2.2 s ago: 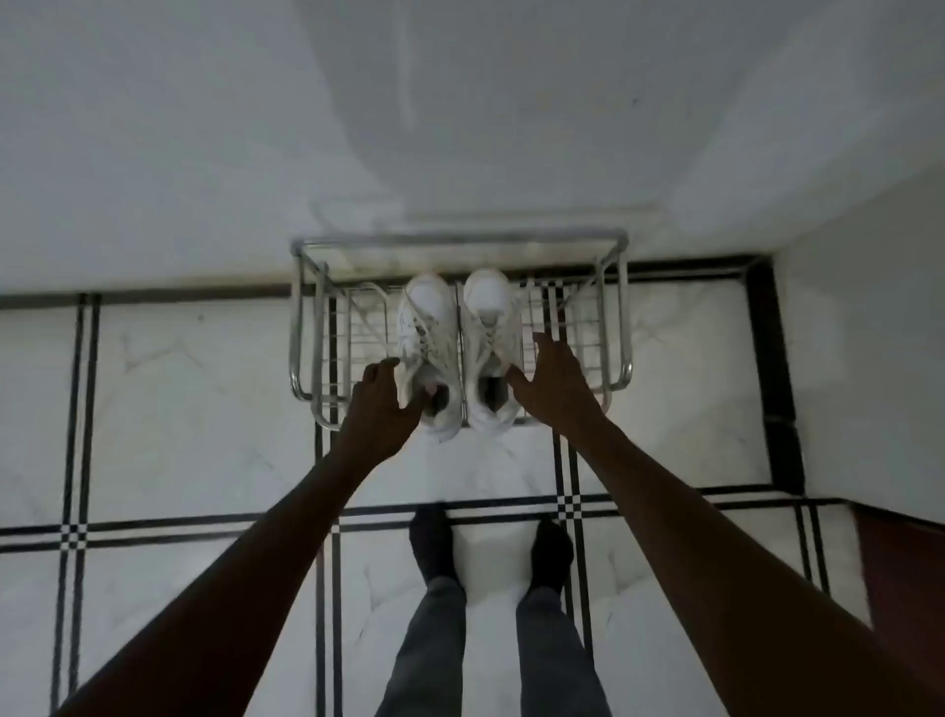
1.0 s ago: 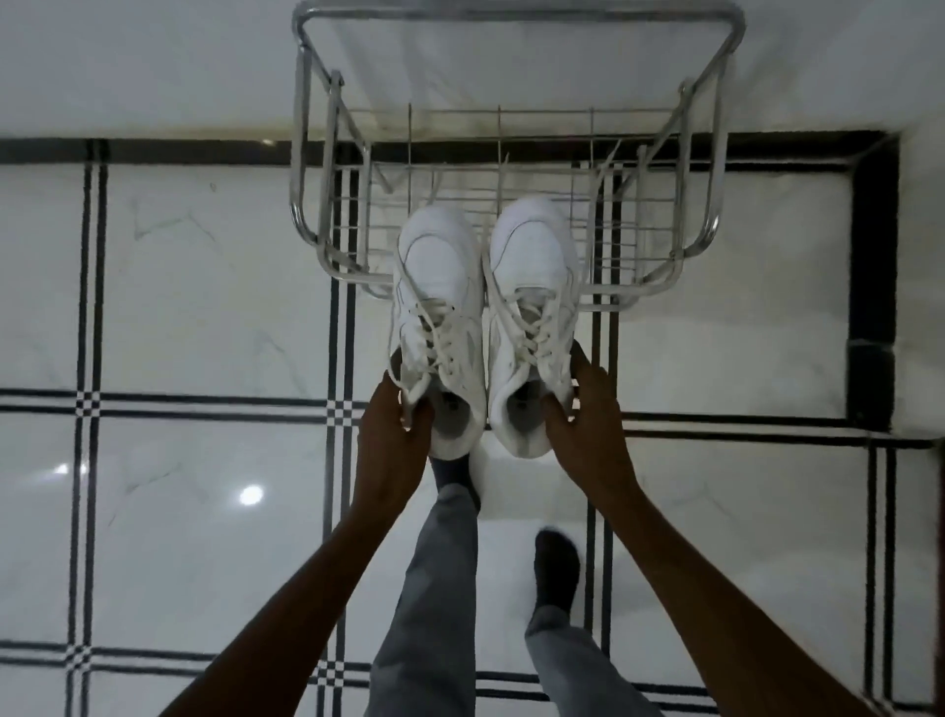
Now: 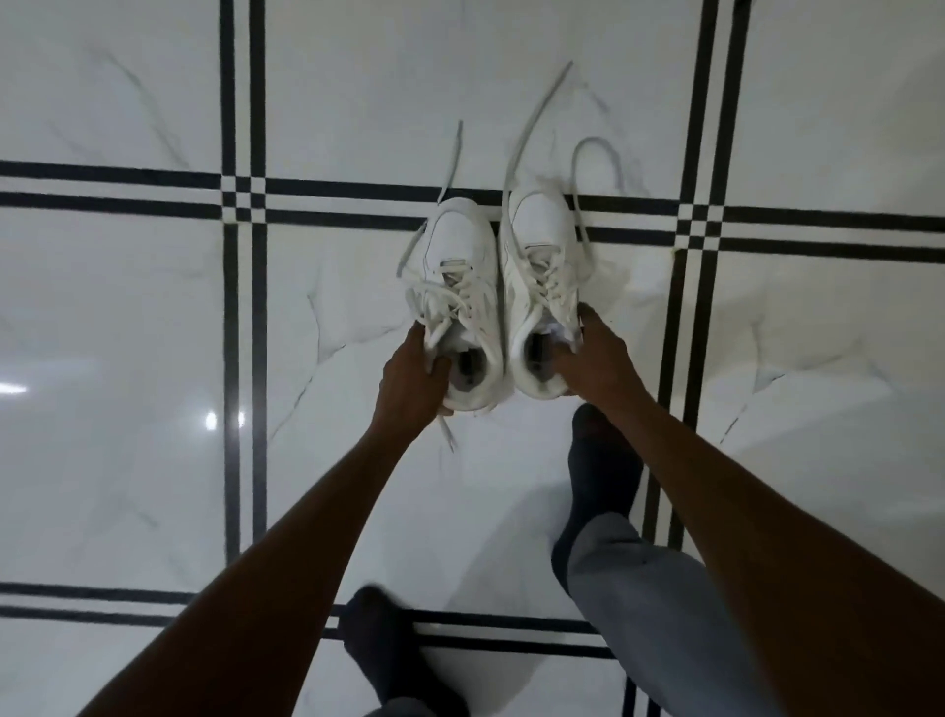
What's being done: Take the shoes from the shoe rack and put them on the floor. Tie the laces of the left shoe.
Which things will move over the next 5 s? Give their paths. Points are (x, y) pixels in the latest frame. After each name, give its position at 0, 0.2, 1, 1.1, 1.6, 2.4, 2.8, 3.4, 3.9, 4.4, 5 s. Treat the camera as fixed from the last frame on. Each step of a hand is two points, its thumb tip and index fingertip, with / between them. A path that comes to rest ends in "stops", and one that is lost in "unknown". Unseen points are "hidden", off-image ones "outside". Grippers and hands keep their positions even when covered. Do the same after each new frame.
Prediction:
white lace-up sneaker: (461, 303) (459, 310) (437, 267) (430, 261) (414, 266) (414, 272) (411, 279) (401, 291) (406, 293) (411, 282) (412, 275)
left hand: (444, 361)/(437, 333) (452, 368)/(442, 331) (353, 207)/(369, 202) (356, 202)/(381, 210) (394, 261)/(385, 264) (386, 245)/(375, 236) (385, 251)/(368, 237) (319, 190)/(338, 195) (343, 194)/(395, 219) (370, 217)/(379, 188) (257, 227)/(281, 249)
right hand: (556, 348)/(563, 320) (554, 326)/(587, 288) (440, 276)/(453, 251) (434, 267)/(444, 244) (413, 247)/(419, 230) (436, 239)/(431, 234) (429, 236)/(427, 240) (372, 196)/(367, 194) (379, 225)/(390, 227) (396, 202)/(394, 187) (483, 168)/(488, 189)

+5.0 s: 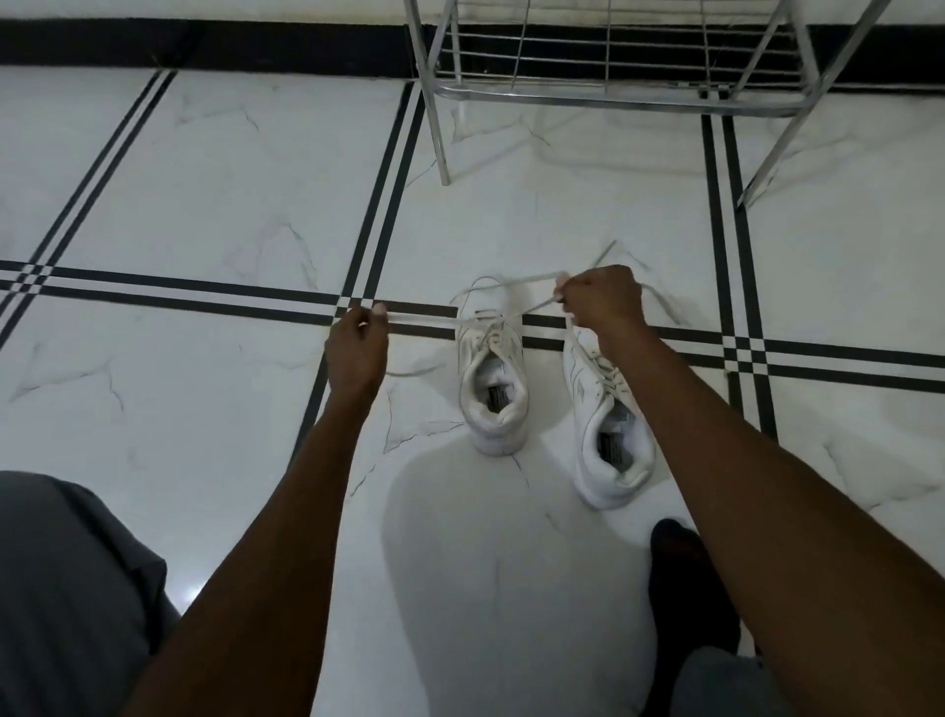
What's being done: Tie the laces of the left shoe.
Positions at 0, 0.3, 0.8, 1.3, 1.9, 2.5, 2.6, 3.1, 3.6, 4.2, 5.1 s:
left hand: (379, 304)/(386, 331) (385, 355)/(383, 367) (464, 350)/(462, 348) (432, 363)/(444, 352) (437, 367)/(456, 353) (422, 378)/(440, 340) (425, 377)/(441, 342) (439, 371)/(448, 359) (446, 341)/(456, 352) (457, 290)/(471, 293) (467, 318)/(479, 283)
right hand: (559, 280)/(561, 298) (547, 306)/(579, 308) (524, 346)/(517, 348) (542, 341)/(540, 335) (531, 349)/(518, 348) (550, 360)/(538, 352) (545, 356)/(537, 350) (531, 354)/(530, 354) (531, 358)/(530, 367) (507, 287)/(491, 274) (478, 301)/(474, 305)

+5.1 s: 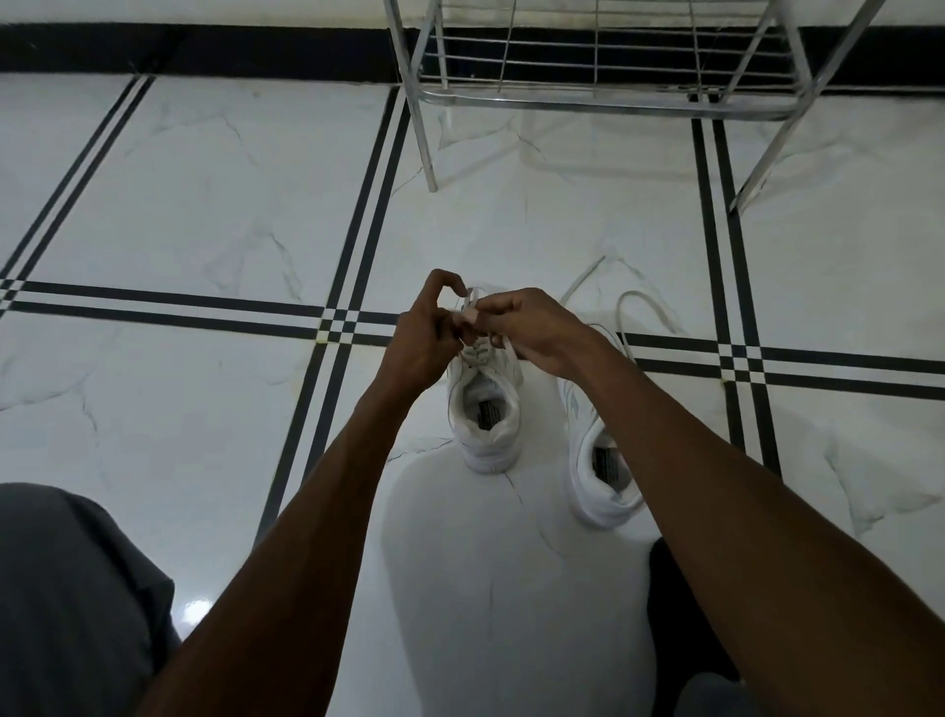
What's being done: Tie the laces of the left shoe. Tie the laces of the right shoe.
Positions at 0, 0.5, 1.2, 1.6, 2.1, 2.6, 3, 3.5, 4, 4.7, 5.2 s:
white lace-up sneaker: (484, 380) (480, 381) (480, 381) (481, 380) (481, 377) (483, 378) (484, 376) (483, 377) (464, 373) (443, 362) (443, 362)
left hand: (455, 333)/(466, 296) (456, 332)/(428, 281) (465, 322)/(461, 292) (421, 343)/(421, 341) (406, 370)/(410, 367) (402, 379)/(403, 377) (446, 358)/(454, 330) (436, 360)/(445, 361) (425, 341)/(434, 355) (535, 347)/(533, 358) (603, 403)/(586, 399)
right hand: (466, 316)/(462, 320) (470, 323)/(467, 318) (479, 320)/(476, 313) (523, 329)/(540, 328) (537, 334)/(571, 334) (546, 338)/(569, 336) (516, 358)/(497, 343) (512, 348)/(519, 347) (498, 372)/(496, 362) (572, 358)/(571, 352) (622, 381)/(630, 406)

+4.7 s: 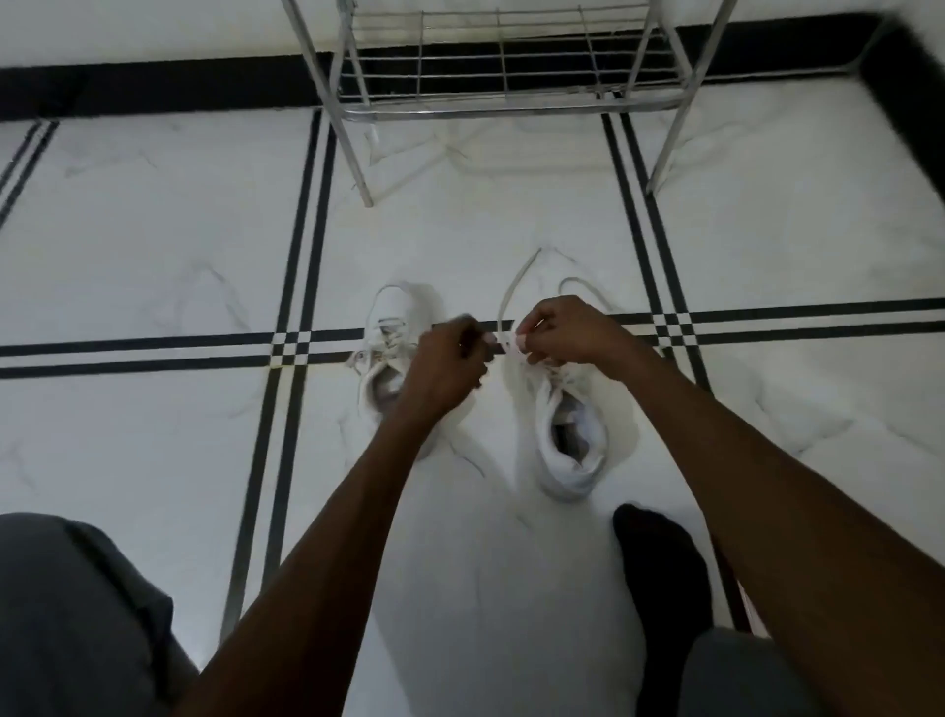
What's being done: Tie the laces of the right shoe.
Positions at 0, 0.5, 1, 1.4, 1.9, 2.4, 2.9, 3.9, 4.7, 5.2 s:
white lace-up sneaker: (563, 407) (560, 404) (520, 386) stops
left hand: (486, 338)/(486, 349) (557, 382)/(541, 381) (497, 360)/(492, 366) (493, 366)/(488, 351) (498, 322)/(493, 339) (482, 281)/(497, 319) (477, 285)/(513, 307) (435, 334)/(424, 317) (447, 395)/(459, 383) (479, 369)/(496, 364)
right hand: (522, 344)/(521, 339) (571, 359)/(582, 382) (534, 354)/(545, 361) (534, 333)/(548, 335) (528, 310)/(533, 318) (477, 301)/(490, 340) (511, 308)/(509, 299) (556, 332)/(583, 338) (570, 380)/(556, 367) (552, 363)/(545, 361)

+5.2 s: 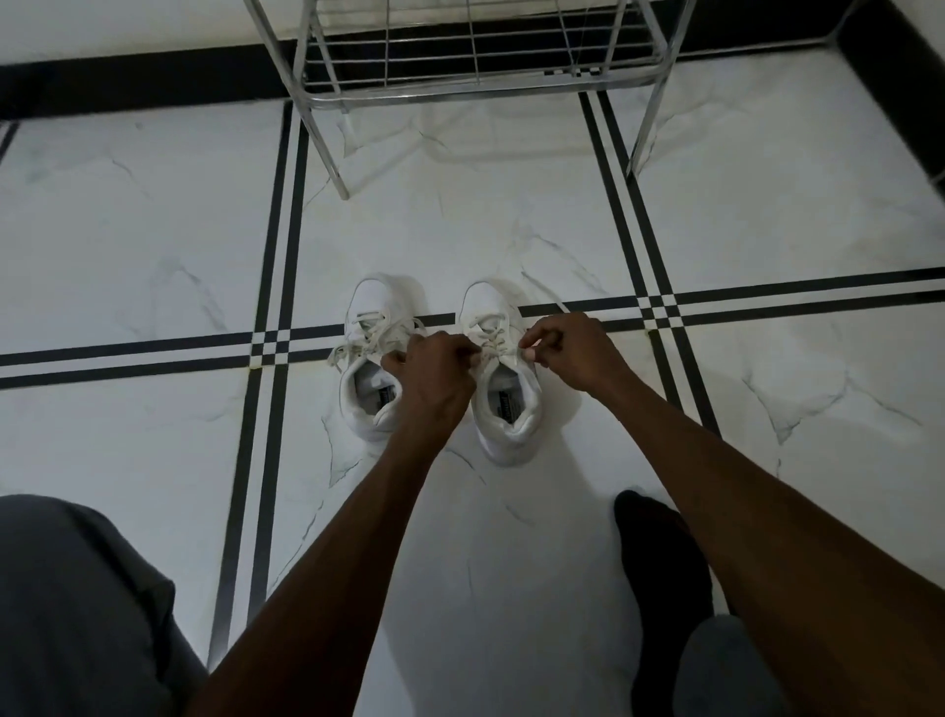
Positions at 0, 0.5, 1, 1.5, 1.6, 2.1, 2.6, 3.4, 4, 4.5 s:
left hand: (460, 360)/(477, 354) (435, 385)/(449, 371) (447, 311)/(454, 345) (465, 295)/(480, 304) (468, 301)/(485, 294) (471, 318)/(469, 300) (480, 319)/(462, 294) (475, 326)/(491, 308) (429, 367)/(435, 357) (422, 369)/(431, 364)
right hand: (535, 350)/(527, 349) (535, 359)/(530, 361) (534, 306)/(530, 330) (509, 297)/(495, 285) (509, 309)/(495, 280) (493, 320)/(490, 313) (490, 304)/(488, 306) (489, 310)/(501, 308) (573, 348)/(585, 349) (574, 338)/(595, 338)

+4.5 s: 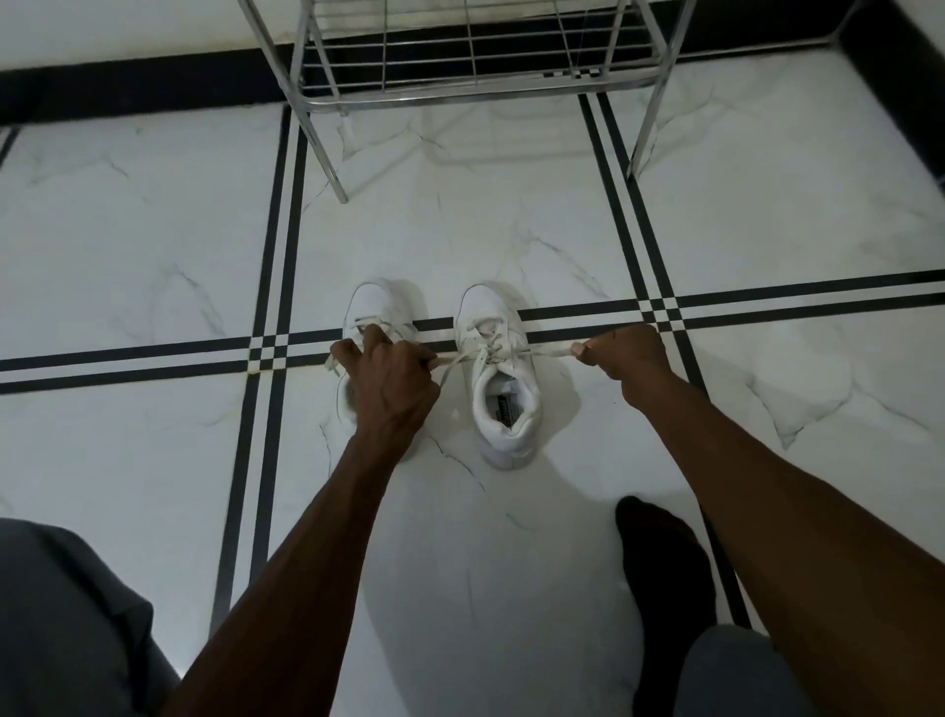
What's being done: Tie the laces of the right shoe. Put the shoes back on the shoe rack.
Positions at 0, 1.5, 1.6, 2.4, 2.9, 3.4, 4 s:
white lace-up sneaker: (376, 365) (376, 365) (376, 365) (380, 358) (391, 172) hidden outside
white lace-up sneaker: (498, 375) (500, 377) (494, 375) (457, 343) (473, 262) outside outside
left hand: (419, 375)/(428, 369) (390, 324)/(366, 304) (369, 343)/(336, 330) (387, 380)/(368, 360) (381, 300)/(360, 273) outside outside
right hand: (574, 343)/(595, 343) (510, 409)/(513, 364) (501, 405)/(508, 365) (471, 361)/(482, 347) (498, 293)/(496, 268) outside outside

